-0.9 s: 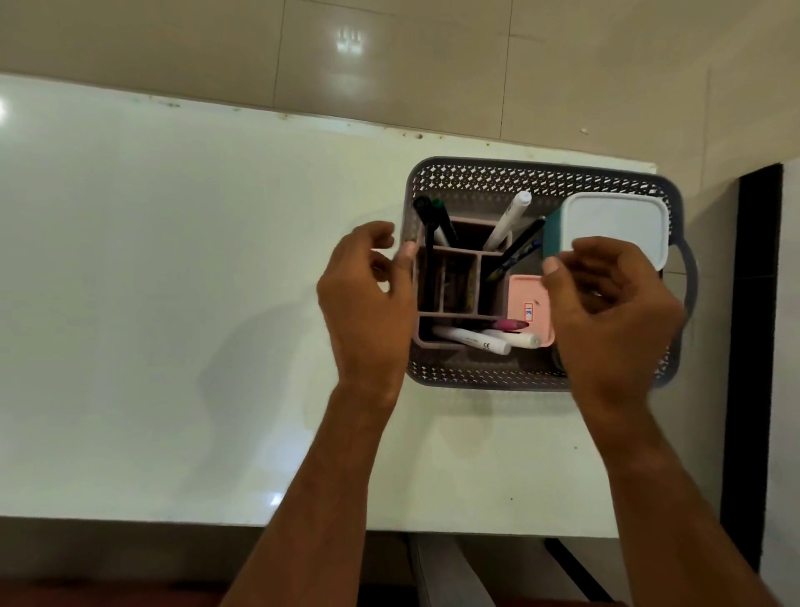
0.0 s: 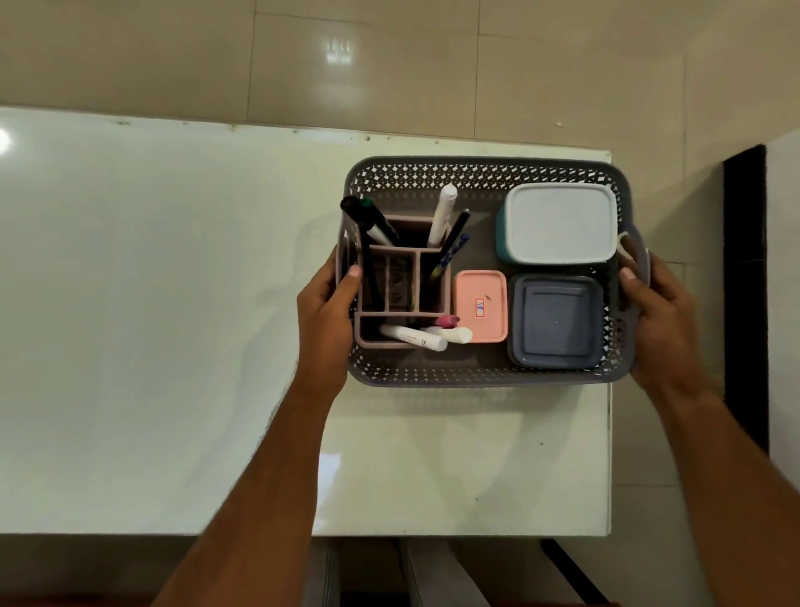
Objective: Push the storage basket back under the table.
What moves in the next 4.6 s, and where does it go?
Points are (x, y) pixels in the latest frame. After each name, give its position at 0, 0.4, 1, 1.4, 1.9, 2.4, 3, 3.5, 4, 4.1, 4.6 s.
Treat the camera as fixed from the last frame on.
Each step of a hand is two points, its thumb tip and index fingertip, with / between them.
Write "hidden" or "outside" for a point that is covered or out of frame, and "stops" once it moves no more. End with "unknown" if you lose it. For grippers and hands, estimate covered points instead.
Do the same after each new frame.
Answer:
gray storage basket with pen holder and boxes: (489, 270) (494, 271) (518, 285) (756, 193) hidden hidden hidden hidden hidden hidden hidden
left hand: (355, 269)/(359, 243) (358, 274)/(373, 252) (325, 281)/(351, 247) (347, 234)/(401, 170) unknown
right hand: (622, 273)/(620, 238) (630, 264)/(627, 232) (706, 273)/(701, 224) outside outside unknown

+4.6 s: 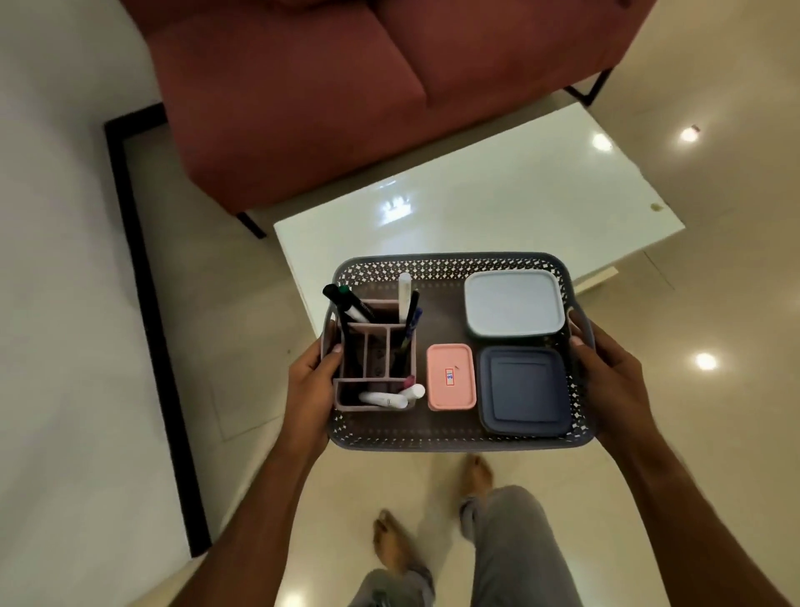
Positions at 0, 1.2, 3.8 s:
gray storage basket with pen holder and boxes: (456, 352) (467, 419) hidden
left hand: (342, 344)/(356, 327) (409, 454)/(413, 446) unknown
right hand: (575, 340)/(571, 309) (522, 394)/(512, 369) unknown

